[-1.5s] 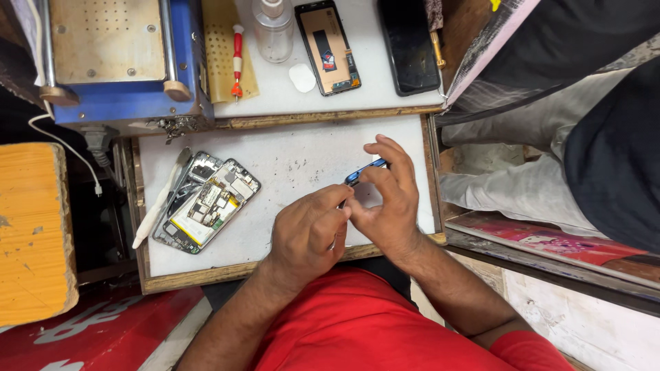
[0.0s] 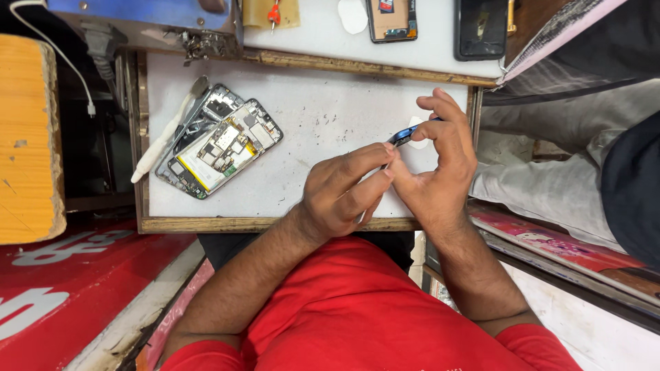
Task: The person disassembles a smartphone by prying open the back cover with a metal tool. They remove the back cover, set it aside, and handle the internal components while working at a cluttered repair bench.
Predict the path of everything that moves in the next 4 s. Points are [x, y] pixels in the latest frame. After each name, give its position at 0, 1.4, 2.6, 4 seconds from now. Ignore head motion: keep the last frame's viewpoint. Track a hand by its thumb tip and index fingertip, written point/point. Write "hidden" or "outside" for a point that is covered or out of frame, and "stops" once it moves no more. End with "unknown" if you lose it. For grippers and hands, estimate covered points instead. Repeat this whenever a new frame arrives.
blue-edged phone frame: [408, 134] [434, 128] [435, 125] [425, 125]
thin metal prying tool: [363, 213] [400, 203] [387, 194] hidden
left hand: [385, 173]/[386, 170] [418, 162]/[421, 156] [398, 160]/[403, 152] [337, 118]/[343, 111]
right hand: [390, 147]/[419, 138] [457, 108]/[478, 114] [464, 101]/[481, 102] [422, 136]/[430, 100]

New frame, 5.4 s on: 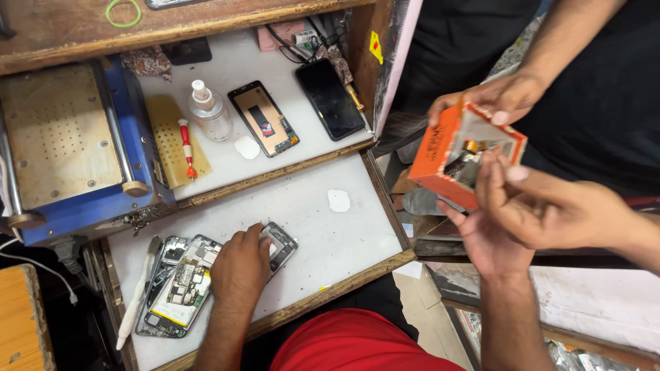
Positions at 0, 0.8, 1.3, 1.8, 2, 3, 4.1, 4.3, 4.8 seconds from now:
blue-edged phone frame: [272, 249] [247, 279] stops
small orange cardboard box: [467, 157] [442, 280] [420, 356] [444, 335] [445, 328] [323, 294] hidden hidden hidden
white pull-out work tray with wooden rim: [258, 258] [258, 258] [271, 248] [268, 250] [268, 250] [268, 250] [247, 200] [271, 226] [271, 248]
small wooden drawer: hidden hidden hidden [334, 236] [339, 238] [356, 281] hidden hidden hidden
left hand: [269, 241]/[257, 227] [317, 330]/[323, 321] [334, 271]/[324, 248] [330, 232]/[315, 207] [334, 242]/[327, 224] [371, 349]/[367, 321] [323, 281]/[305, 290] [315, 265]/[301, 267] [308, 345]/[300, 320]
right hand: [527, 198]/[494, 172] [464, 274]/[462, 237] [443, 334]/[431, 299] [464, 325]/[456, 299] [463, 317]/[454, 291] [336, 290]/[337, 276] [326, 189]/[318, 181] [321, 231]/[323, 228] [333, 276]/[338, 275]

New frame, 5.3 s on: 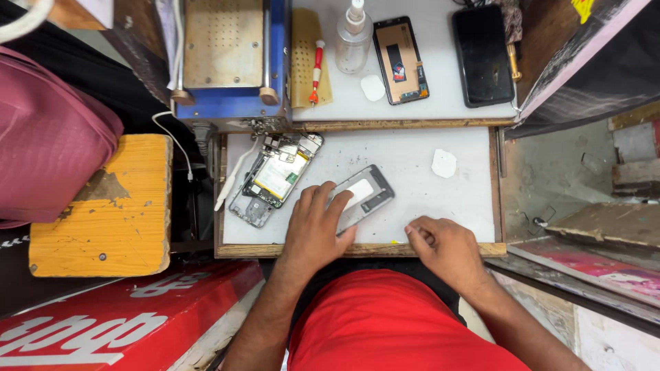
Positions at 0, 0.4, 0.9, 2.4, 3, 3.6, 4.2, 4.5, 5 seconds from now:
blue-edged phone frame: [356, 200] [403, 216] [407, 222] [437, 239] [439, 259] [454, 261] [441, 269] [447, 245] [413, 270]
left hand: [352, 228]/[347, 191] [400, 242]/[383, 182] [410, 234]/[391, 184] [439, 242]/[420, 197] [451, 255]/[450, 223] [459, 242]/[459, 224] [361, 202]/[355, 180] [409, 273]/[414, 237] [399, 217]/[404, 204]
right hand: [411, 232]/[414, 229] [448, 207]/[430, 194] [455, 206]/[437, 199] [480, 231]/[464, 219] [481, 251]/[462, 236] [468, 251]/[447, 239] [492, 234]/[471, 233] [505, 223]/[479, 223] [449, 249]/[430, 245]

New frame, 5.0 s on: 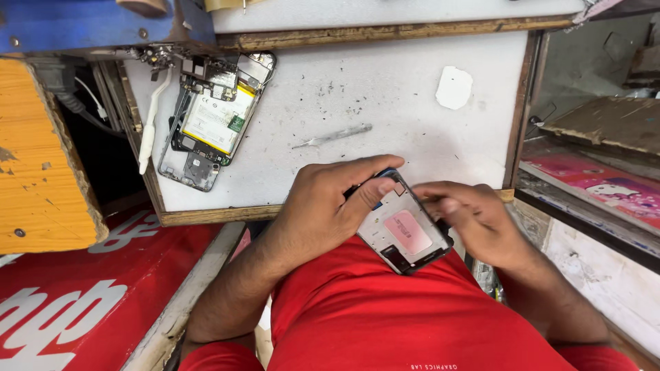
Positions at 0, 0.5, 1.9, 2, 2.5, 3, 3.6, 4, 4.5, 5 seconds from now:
blue-edged phone frame: [399, 223] [400, 227] [436, 260] [439, 263] [432, 265] [425, 210] [440, 236] [443, 247] [439, 250] [370, 165]
left hand: [388, 190]/[396, 164] [374, 172]/[395, 171] [449, 238]/[423, 246] [454, 244]/[427, 254] [456, 232]/[427, 243] [418, 172]/[428, 158] [436, 220]/[432, 218] [439, 234]/[426, 240] [421, 250]/[418, 249] [307, 154]/[311, 134]
right hand: [447, 205]/[423, 192] [436, 215]/[414, 197] [458, 255]/[442, 235] [458, 257]/[442, 238] [452, 249]/[433, 238] [472, 177]/[440, 182] [471, 218]/[439, 191] [471, 252]/[448, 228] [466, 253]/[444, 230] [448, 159]/[421, 155]

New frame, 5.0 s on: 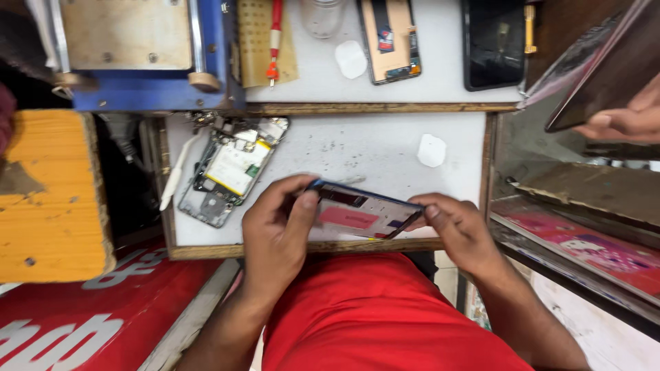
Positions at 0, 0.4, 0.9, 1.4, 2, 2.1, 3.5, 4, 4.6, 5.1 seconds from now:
blue-edged phone frame: [361, 211] [361, 258] [359, 268] [368, 273] [370, 178] [385, 176] [413, 174] [417, 166] [405, 159] [390, 160]
thin metal prying tool: [349, 180] [349, 180] [349, 180] [349, 180] [349, 180] [349, 180] [349, 180] [349, 180] [349, 180] [335, 195]
left hand: [310, 199]/[314, 184] [337, 207]/[336, 196] [347, 209]/[335, 217] [357, 222]/[345, 238] [387, 175]/[376, 146] [394, 194]/[388, 143] [397, 197]/[405, 171] [400, 188]/[404, 162] [339, 178]/[337, 159] [308, 207]/[313, 197]
right hand: [425, 208]/[403, 204] [391, 275]/[370, 254] [393, 283]/[373, 259] [397, 295]/[382, 271] [368, 215]/[391, 165] [365, 208]/[399, 161] [375, 195]/[417, 183] [380, 189]/[419, 171] [396, 170]/[434, 149] [378, 171]/[406, 158]

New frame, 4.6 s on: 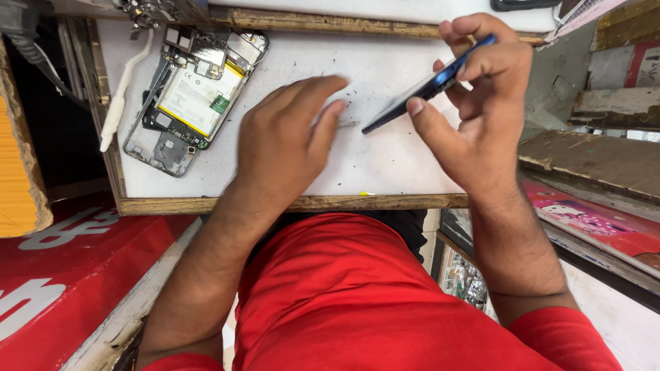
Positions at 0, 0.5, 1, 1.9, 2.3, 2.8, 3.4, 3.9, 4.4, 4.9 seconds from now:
blue-edged phone frame: [428, 86] [411, 84] [417, 91] [406, 94] [402, 97] [386, 86] [391, 201] [390, 221] [396, 225] [391, 158]
thin metal prying tool: [345, 125] [329, 137] [306, 171] hidden hidden [322, 131] [334, 197] [341, 219] [345, 220] [323, 166]
left hand: [342, 108]/[341, 82] [298, 148]/[305, 137] [325, 154]/[314, 150] [366, 151]/[362, 109] [347, 189]/[359, 152] [358, 96]/[354, 75] [371, 170]/[374, 162] [394, 213]/[381, 206] [380, 212]/[381, 206] [352, 147]/[357, 151]
right hand: [414, 100]/[469, 71] [391, 100]/[434, 79] [390, 103]/[433, 83] [378, 114]/[429, 94] [376, 119]/[421, 100] [392, 103]/[422, 46] [432, 192]/[414, 176] [428, 216]/[409, 208] [432, 226]/[414, 214] [454, 152]/[434, 127]

